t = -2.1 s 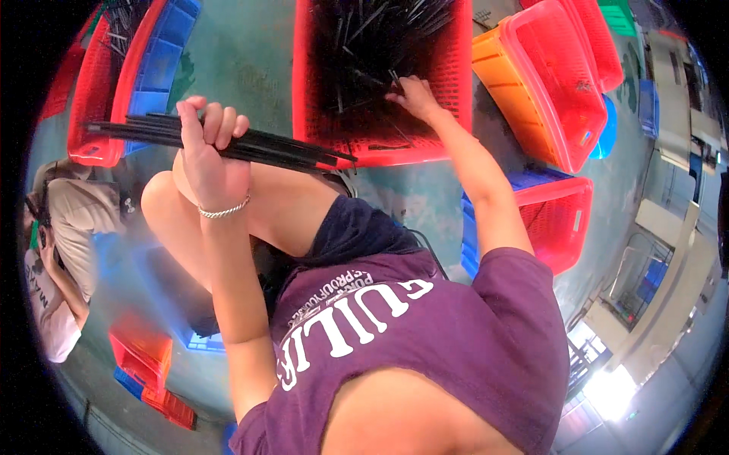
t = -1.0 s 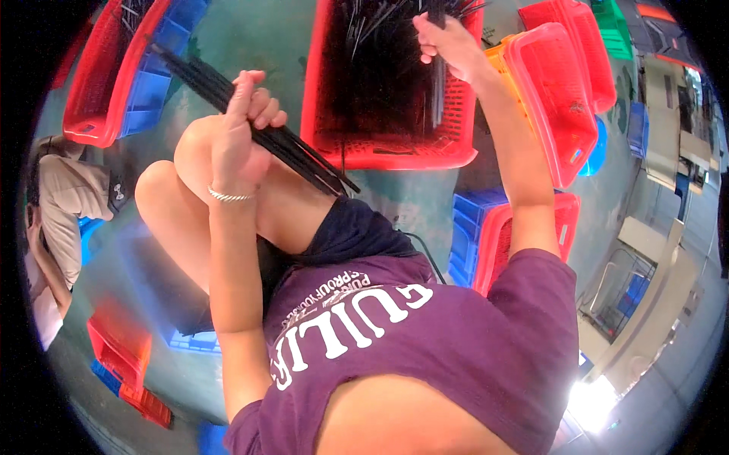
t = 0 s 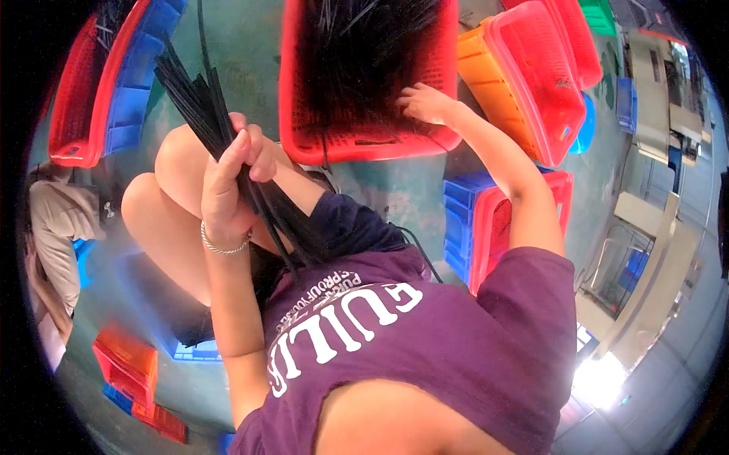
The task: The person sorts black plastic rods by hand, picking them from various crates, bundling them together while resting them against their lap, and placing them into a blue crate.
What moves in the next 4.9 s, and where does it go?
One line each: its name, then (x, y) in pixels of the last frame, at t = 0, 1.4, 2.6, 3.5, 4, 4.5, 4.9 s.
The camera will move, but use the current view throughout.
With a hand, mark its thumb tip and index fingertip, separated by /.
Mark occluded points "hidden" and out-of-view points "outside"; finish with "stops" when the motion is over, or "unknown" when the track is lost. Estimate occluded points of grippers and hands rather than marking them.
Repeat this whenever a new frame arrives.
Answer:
bundle of black plastic rods: (239, 165) (246, 143) (260, 133) (260, 137) (212, 171) (274, 60) (220, 182)
handful of black plastic rods: hidden hidden (375, 18) (394, 16) outside outside (277, 148)
left hand: (242, 136)/(246, 128) (264, 124)/(258, 127) (278, 112)/(268, 119) (272, 111)/(263, 116) (217, 139)/(212, 143) (304, 4)/(300, 8) (243, 153)/(255, 138)
right hand: (409, 111)/(407, 109) (326, 67)/(359, 32) (326, 56)/(343, 51) (371, 17)/(373, 3) outside outside (250, 126)/(240, 109)

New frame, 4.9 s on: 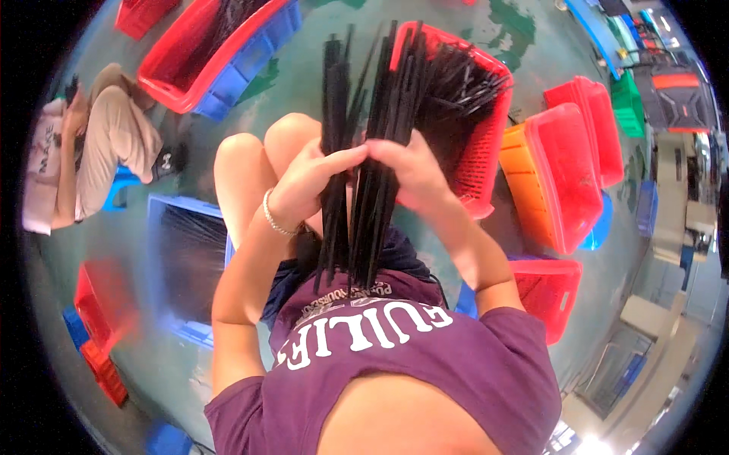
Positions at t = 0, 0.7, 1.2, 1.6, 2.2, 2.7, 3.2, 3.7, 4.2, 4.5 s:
bundle of black plastic rods: (336, 165) (253, 166) (259, 198) (268, 239) (251, 246) stops
left hand: (366, 151)/(372, 147) (282, 206)/(276, 144) (290, 240)/(286, 183) (271, 200)/(263, 172) (245, 215)/(234, 176) (246, 210)/(238, 187) stops
right hand: (376, 137)/(368, 124) (258, 172)/(266, 104) (124, 87)/(142, 113) (191, 165)/(183, 162) (246, 182)/(253, 172) (244, 181)/(244, 176) (252, 168)/(260, 154) (249, 178)/(253, 172) (236, 185)/(240, 177) (248, 173)/(251, 164)

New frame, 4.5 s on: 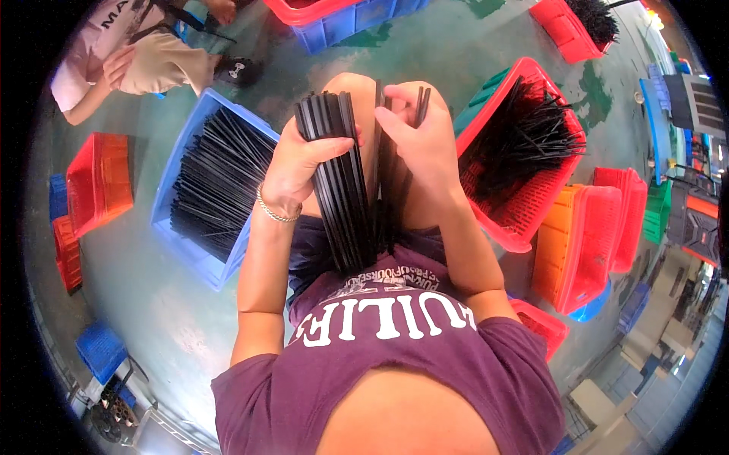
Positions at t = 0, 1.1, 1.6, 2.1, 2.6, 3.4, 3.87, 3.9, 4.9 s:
left hand: (350, 144)/(350, 120) (369, 146)/(363, 113) (370, 147)/(362, 113) (359, 143)/(360, 119) (364, 145)/(358, 124) (360, 145)/(357, 118) (357, 140)/(350, 116) stops
right hand: (378, 112)/(381, 105) (372, 122)/(380, 115) (408, 114)/(412, 120) (388, 113)/(392, 106) (389, 109)/(381, 118) (400, 112)/(392, 123) (360, 127)/(366, 124) (360, 126)/(367, 123) (442, 104)/(429, 107)

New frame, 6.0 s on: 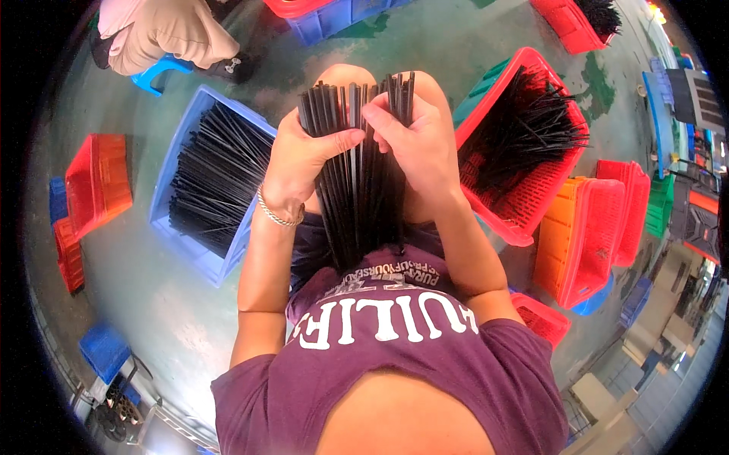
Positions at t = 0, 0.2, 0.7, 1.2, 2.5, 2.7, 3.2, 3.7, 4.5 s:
left hand: (362, 134)/(352, 113) (363, 134)/(351, 114) (353, 132)/(345, 111) (349, 130)/(345, 116) (346, 124)/(342, 109) (353, 130)/(348, 113) (342, 131)/(341, 107) (345, 131)/(346, 115) (325, 126)/(330, 106)
right hand: (365, 109)/(368, 111) (372, 109)/(372, 110) (364, 117)/(371, 115) (395, 127)/(396, 133) (364, 123)/(367, 123) (357, 122)/(364, 117) (354, 121)/(362, 112) (351, 122)/(354, 109) (369, 110)/(369, 106)

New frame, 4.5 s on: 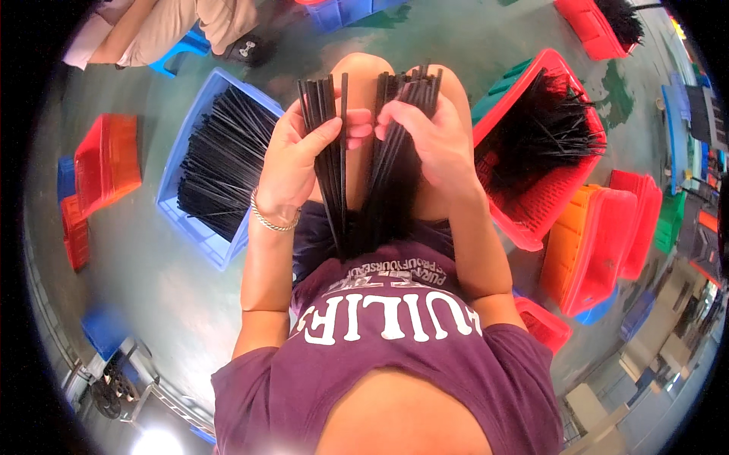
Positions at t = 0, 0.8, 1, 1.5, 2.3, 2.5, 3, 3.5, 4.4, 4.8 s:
bundle of black plastic rods: (382, 165) (371, 168) (370, 166) (366, 165) (388, 166) (400, 184) (414, 232) (481, 207) (481, 217) (474, 218)
left hand: (343, 118)/(349, 97) (356, 126)/(353, 107) (356, 128)/(350, 112) (360, 135)/(360, 116) (362, 132)/(370, 113) (396, 159)/(404, 151) (372, 157)/(356, 150) (392, 156)/(385, 146) (423, 159)/(409, 138) (417, 162)/(413, 120)
right hand: (390, 105)/(390, 101) (364, 111)/(371, 107) (365, 115)/(369, 108) (364, 102)/(371, 95) (383, 114)/(394, 97) (432, 144)/(429, 119) (504, 213)/(504, 188) (552, 156)/(553, 165) (544, 161)/(544, 169) (546, 159)/(544, 167)

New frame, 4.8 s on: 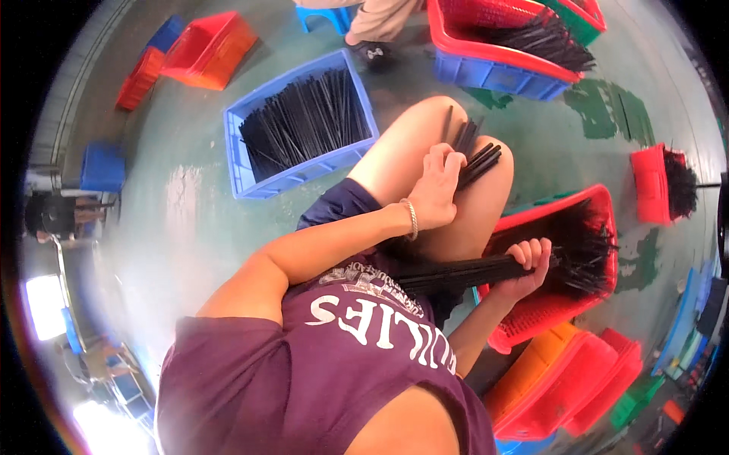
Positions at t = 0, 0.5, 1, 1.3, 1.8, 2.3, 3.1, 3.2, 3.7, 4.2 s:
bundle of black plastic rods: (465, 273) (466, 275) (480, 272) (552, 197) (362, 149) (311, 138) (319, 109) (322, 107) hidden hidden
left hand: (446, 200)/(462, 164) (444, 192)/(458, 130) (440, 167)/(439, 113) (394, 142)/(416, 117) (366, 146)/(391, 126) (314, 125)/(340, 101) (331, 108)/(308, 109) (334, 108)/(311, 109) (346, 93)/(323, 74) (468, 84)/(470, 57)
right hand: (550, 251)/(546, 259) (551, 252)/(546, 260) (571, 239)/(567, 247) (639, 206)/(621, 226) (353, 262)/(332, 224) (313, 230)/(302, 191) (431, 188)/(430, 175) (431, 186)/(432, 174) (526, 287)/(525, 286) (520, 274)/(529, 286)

